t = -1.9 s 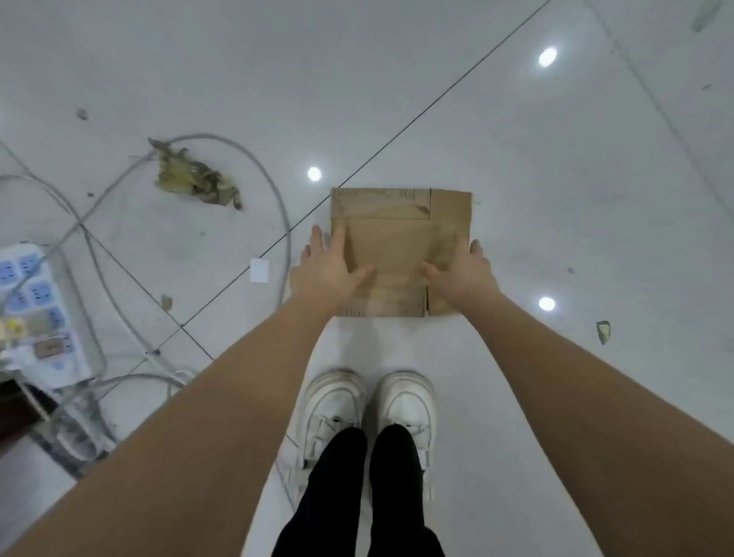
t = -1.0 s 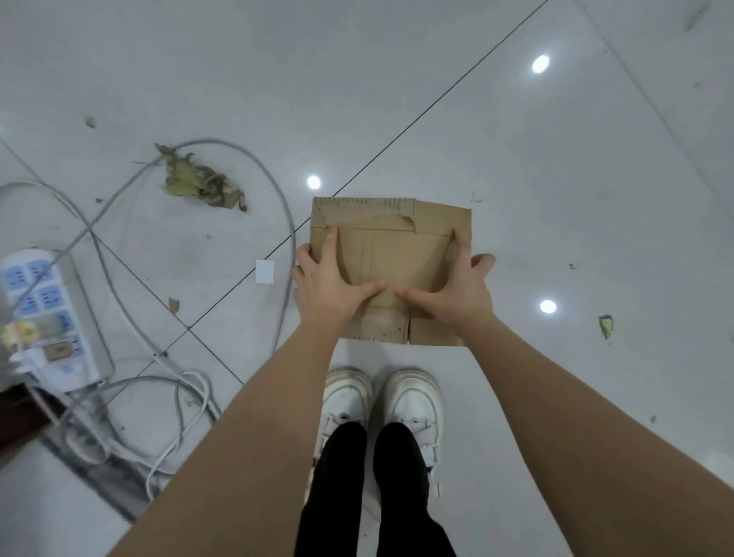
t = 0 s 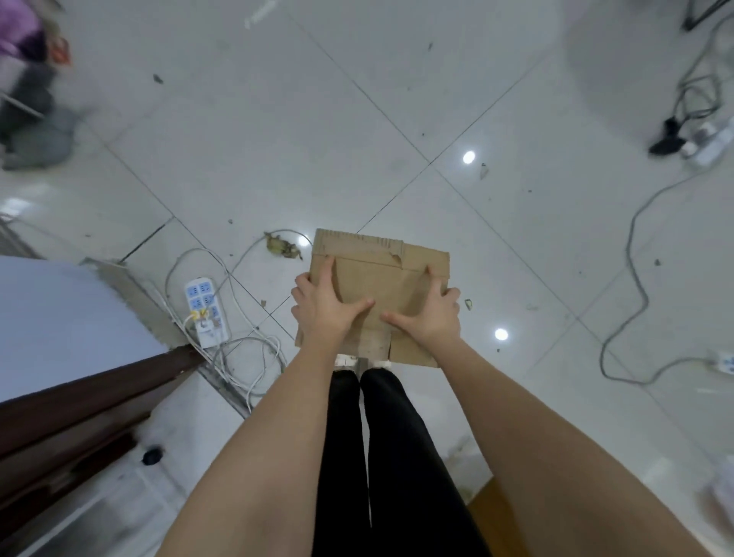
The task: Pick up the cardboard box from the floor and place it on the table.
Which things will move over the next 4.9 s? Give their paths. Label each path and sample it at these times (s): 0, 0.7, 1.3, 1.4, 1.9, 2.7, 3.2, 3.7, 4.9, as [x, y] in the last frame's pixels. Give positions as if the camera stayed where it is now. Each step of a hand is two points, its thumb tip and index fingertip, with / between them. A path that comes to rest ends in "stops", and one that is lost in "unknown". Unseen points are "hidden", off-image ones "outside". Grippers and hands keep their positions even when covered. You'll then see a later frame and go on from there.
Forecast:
brown cardboard box: [376, 297] [336, 204] [306, 86] [303, 54] outside outside outside outside outside
left hand: [374, 296]/[328, 255] [320, 233]/[263, 151] [290, 109]/[222, 24] [288, 75]/outside outside outside outside outside outside
right hand: [379, 312]/[430, 265] [345, 226]/[425, 146] [323, 108]/[392, 29] [321, 75]/[384, 4] outside outside outside outside outside

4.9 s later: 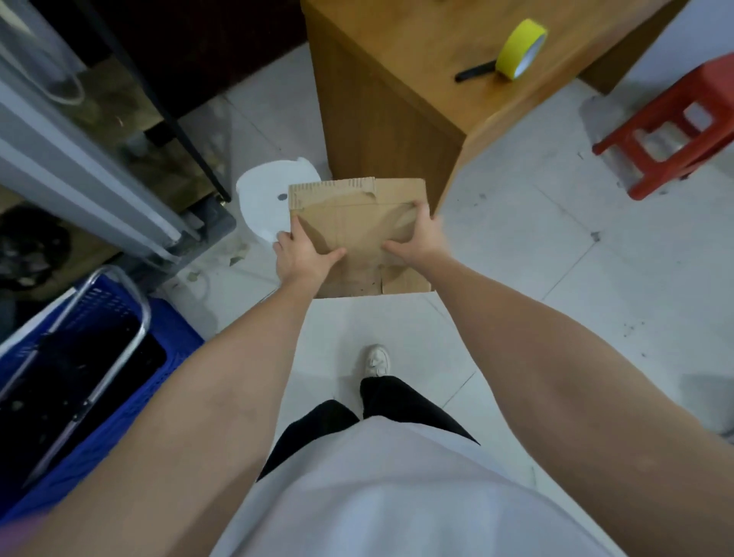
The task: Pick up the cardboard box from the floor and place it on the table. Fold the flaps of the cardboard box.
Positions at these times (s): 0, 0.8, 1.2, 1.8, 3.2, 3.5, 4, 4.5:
brown cardboard box: [361, 238] [354, 87] [377, 53] [401, 32] [410, 42] [412, 55] stops
left hand: [344, 247]/[293, 216] [335, 83]/[306, 48] [358, 46]/[337, 16] [383, 12]/outside [395, 19]/[388, 3] [393, 31]/[394, 11] [383, 35]/[396, 30] [383, 31]/[398, 30]
right hand: [380, 242]/[417, 203] [376, 67]/[406, 58] [401, 31]/[430, 38] [416, 16]/[457, 18] [424, 35]/[463, 38] [421, 47]/[454, 54] [418, 52]/[443, 47] [419, 44]/[444, 52]

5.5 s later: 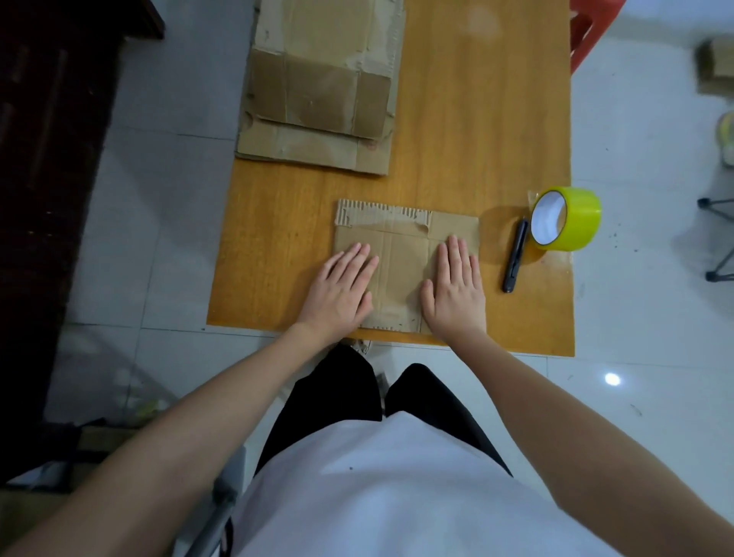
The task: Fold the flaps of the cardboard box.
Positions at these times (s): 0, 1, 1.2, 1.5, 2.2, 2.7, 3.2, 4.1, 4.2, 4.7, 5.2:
brown cardboard box: [406, 268] [406, 268] [406, 268] [406, 268] [406, 268] [402, 262] [403, 256] [407, 248] [408, 251] stops
left hand: [366, 292]/[368, 262] [369, 286]/[372, 253] [368, 288]/[375, 253] [372, 299]/[380, 255] [375, 291]/[367, 247] [368, 281]/[346, 239] [371, 276]/[333, 222] [360, 266]/[353, 234] [351, 264]/[354, 241] [374, 312]/[355, 251] [372, 308]/[350, 257]
right hand: [430, 279]/[446, 248] [426, 279]/[446, 243] [422, 285]/[444, 244] [421, 288]/[446, 246] [423, 284]/[444, 250] [453, 278]/[475, 266] [439, 267]/[492, 239] [451, 292]/[489, 227] [451, 294]/[482, 226] [467, 280]/[494, 228] [449, 302]/[472, 255]

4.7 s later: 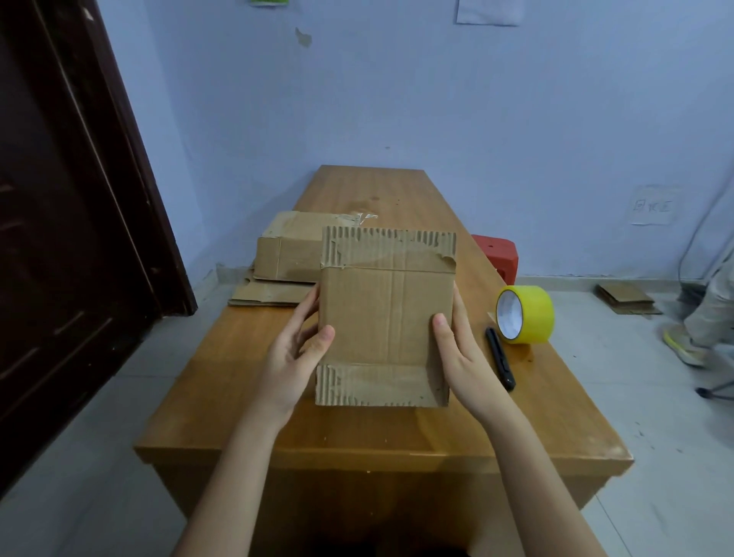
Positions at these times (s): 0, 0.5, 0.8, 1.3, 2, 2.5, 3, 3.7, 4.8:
brown cardboard box: [385, 318] [384, 330] [382, 329] [373, 328] [386, 331] [383, 335] [378, 330] [380, 336] [383, 347]
left hand: [342, 328]/[322, 286] [346, 365]/[321, 318] [332, 362]/[318, 319] [326, 275]/[332, 271] [355, 329]/[329, 252] [345, 325]/[348, 288] [363, 331]/[347, 280] [327, 295]/[323, 264] [346, 286]/[337, 285]
right hand: [437, 315]/[448, 279] [428, 347]/[440, 312] [438, 344]/[429, 316] [457, 258]/[439, 261] [416, 331]/[440, 266] [414, 330]/[432, 264] [423, 334]/[423, 281] [435, 300]/[454, 273] [437, 294]/[447, 284]

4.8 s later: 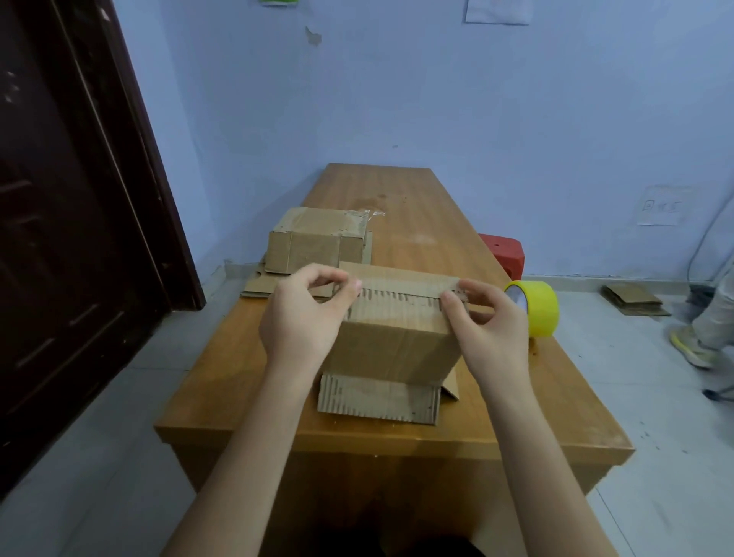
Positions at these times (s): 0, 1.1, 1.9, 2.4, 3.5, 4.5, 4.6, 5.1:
brown cardboard box: [392, 336] [403, 330] [393, 317] [395, 338] stops
left hand: [358, 276]/[349, 275] [360, 319]/[343, 274] [355, 370]/[334, 311] [372, 386]/[336, 331] [347, 304]/[342, 303] [356, 301]/[368, 283] [355, 342]/[356, 315] [360, 334]/[369, 288]
right hand: [445, 285]/[455, 277] [460, 309]/[470, 275] [428, 359]/[455, 310] [422, 388]/[438, 325] [444, 284]/[445, 263] [447, 313]/[439, 269] [439, 319]/[437, 272] [450, 343]/[436, 300]

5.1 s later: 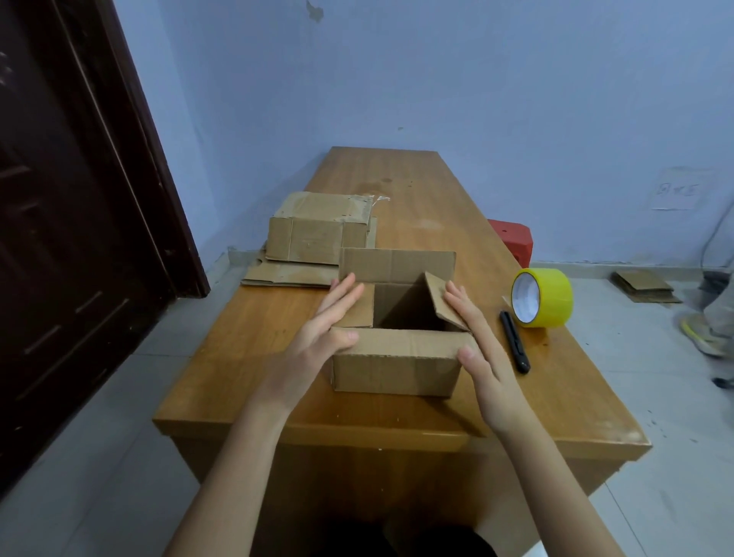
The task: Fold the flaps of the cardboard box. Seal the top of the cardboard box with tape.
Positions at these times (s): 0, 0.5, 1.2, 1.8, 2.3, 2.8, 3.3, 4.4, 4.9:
brown cardboard box: [397, 331] [397, 331] [397, 332] [401, 336] [415, 325] [417, 321] [417, 319] [411, 326] [411, 326]
yellow tape roll: [541, 297] [541, 297] [541, 297] [541, 297] [541, 294] [537, 282] [571, 245] [432, 223] [409, 247]
left hand: [362, 327]/[372, 278] [356, 311]/[368, 282] [346, 303]/[337, 257] [350, 304]/[378, 298] [406, 307]/[394, 285] [407, 304]/[398, 285] [409, 303]/[398, 284] [379, 246]/[400, 266] [356, 244]/[355, 270]
right hand: [458, 336]/[443, 289] [464, 290]/[437, 300] [453, 301]/[463, 254] [509, 283]/[532, 256] [524, 305]/[553, 314] [533, 292]/[553, 292] [572, 264]/[585, 257] [425, 248]/[432, 235] [411, 236]/[409, 224]

